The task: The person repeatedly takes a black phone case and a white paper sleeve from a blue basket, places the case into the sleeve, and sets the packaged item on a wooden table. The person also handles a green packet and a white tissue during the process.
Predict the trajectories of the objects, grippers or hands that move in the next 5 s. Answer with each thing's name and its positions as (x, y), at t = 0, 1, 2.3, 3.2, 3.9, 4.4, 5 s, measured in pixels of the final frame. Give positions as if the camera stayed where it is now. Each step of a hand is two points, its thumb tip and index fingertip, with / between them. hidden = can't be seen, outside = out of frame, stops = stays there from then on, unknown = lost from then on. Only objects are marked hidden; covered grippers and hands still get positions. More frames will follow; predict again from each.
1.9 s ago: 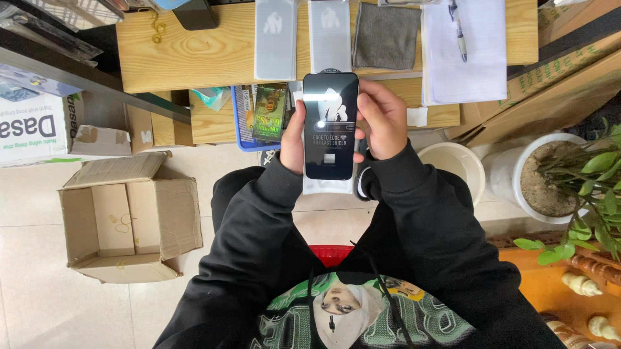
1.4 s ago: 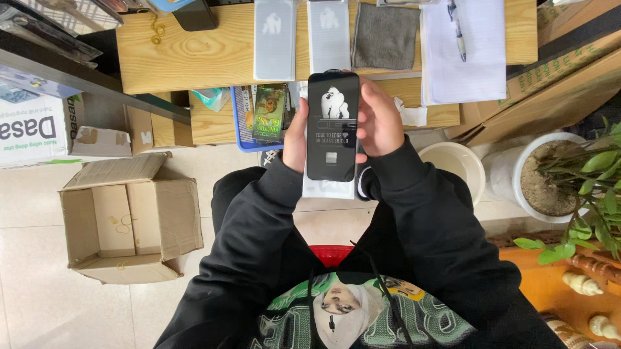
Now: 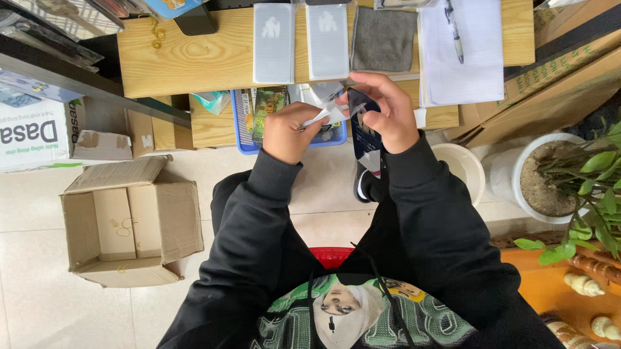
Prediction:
black glass screen protector with gorilla print: (366, 131) (373, 131) (398, 111) (382, 110) (353, 120) (338, 98) hidden
white paper sleeve: (328, 109) (332, 122) (332, 171) (349, 187) (341, 169) (331, 144) (328, 133)
left hand: (323, 116)/(328, 115) (330, 128)/(329, 128) (350, 159)/(350, 156) (361, 161)/(348, 165) (344, 135)/(345, 133) (314, 110)/(315, 110) (334, 120)/(328, 114)
right hand: (363, 121)/(354, 80) (383, 107)/(368, 65) (448, 63)/(396, 53) (433, 72)/(382, 51) (395, 84)/(349, 85) (347, 105)/(334, 85) (335, 114)/(337, 95)

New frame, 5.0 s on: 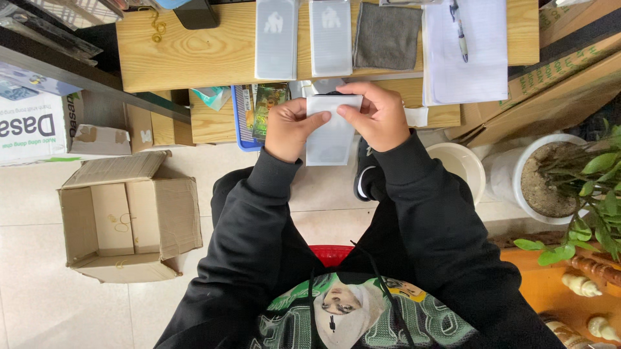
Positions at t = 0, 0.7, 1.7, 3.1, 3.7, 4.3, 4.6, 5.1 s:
white paper sleeve: (331, 130) (317, 91) (332, 88) (340, 95) (327, 88) (326, 83) (305, 102) (343, 54)
left hand: (337, 117)/(330, 110) (284, 95)/(272, 82) (307, 92)/(297, 89) (332, 109)/(304, 91) (301, 92)/(289, 80) (292, 89)/(285, 79) (285, 93)/(280, 89) (302, 87)/(284, 50)
right hand: (338, 111)/(340, 91) (344, 100)/(351, 94) (350, 93)/(366, 83) (338, 105)/(379, 81) (350, 94)/(370, 80) (359, 87)/(364, 85) (340, 105)/(322, 111) (359, 68)/(350, 58)

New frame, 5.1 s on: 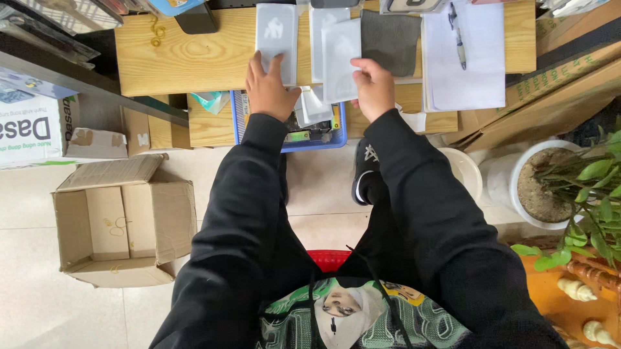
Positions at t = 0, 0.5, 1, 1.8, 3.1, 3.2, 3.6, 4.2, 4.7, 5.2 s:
white paper sleeve: (342, 60) (329, 46) (328, 43) (333, 45) stops
white paper sleeve: (276, 44) (275, 46) (275, 49) (285, 84) (316, 149) (318, 165) (349, 176) (365, 182) (360, 186) (366, 192)
black glass screen protector with gorilla print: hidden hidden hidden hidden (308, 88) (308, 98) (361, 125) (375, 122) (373, 129) (382, 133)
left hand: (300, 92)/(283, 55) (269, 91)/(281, 75) (286, 93)/(289, 59) (291, 122)/(285, 116) (276, 126)/(352, 136) (296, 131)/(344, 133) (335, 149)/(371, 160) (349, 160)/(384, 169) (347, 164)/(381, 167) (355, 174)/(386, 182)
right hand: (358, 74)/(349, 63) (324, 89)/(323, 67) (328, 102)/(327, 78) (303, 118)/(303, 115) (313, 185)/(320, 177) (334, 182)/(332, 169) (372, 126)/(371, 130) (384, 120)/(382, 124) (375, 134)/(379, 137) (406, 109)/(406, 110)

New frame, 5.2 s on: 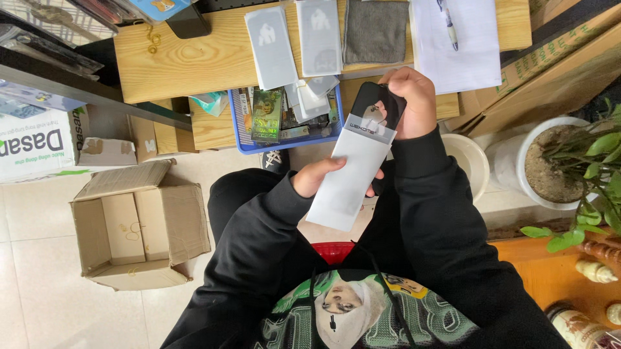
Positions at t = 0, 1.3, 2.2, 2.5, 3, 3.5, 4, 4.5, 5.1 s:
white paper sleeve: (350, 174) (336, 182) (301, 140) (271, 125) (288, 132) (302, 137) (278, 129) (291, 132) (308, 148)
black glass screen protector with gorilla print: (372, 118) (341, 153) (302, 132) (267, 117) (289, 127) (304, 134) (279, 120) (291, 121) (318, 141)
left hand: (347, 160)/(379, 168) (316, 133)/(371, 153) (274, 116)/(309, 99) (234, 108)/(284, 92) (255, 114)/(299, 96) (277, 116)/(317, 107) (243, 101)/(304, 97) (257, 108)/(302, 99) (299, 125)/(336, 117)
right hand: (392, 92)/(393, 94) (361, 102)/(323, 98) (315, 164)/(293, 118) (286, 209)/(260, 173) (304, 190)/(277, 155) (322, 158)/(317, 106) (286, 215)/(262, 187) (289, 208)/(265, 179) (325, 161)/(303, 113)

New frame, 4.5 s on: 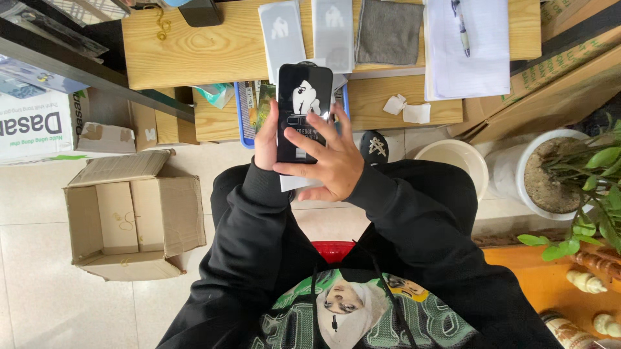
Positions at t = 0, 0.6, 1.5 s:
white paper sleeve: (302, 129) (318, 146) (322, 140)
black glass screen protector with gorilla print: (303, 118) (328, 139) (325, 132)
left hand: (269, 103)/(315, 97) (311, 123)/(347, 117) (298, 116)/(338, 117)
right hand: (297, 205)/(274, 175) (337, 161)/(318, 110) (358, 127)/(359, 77)

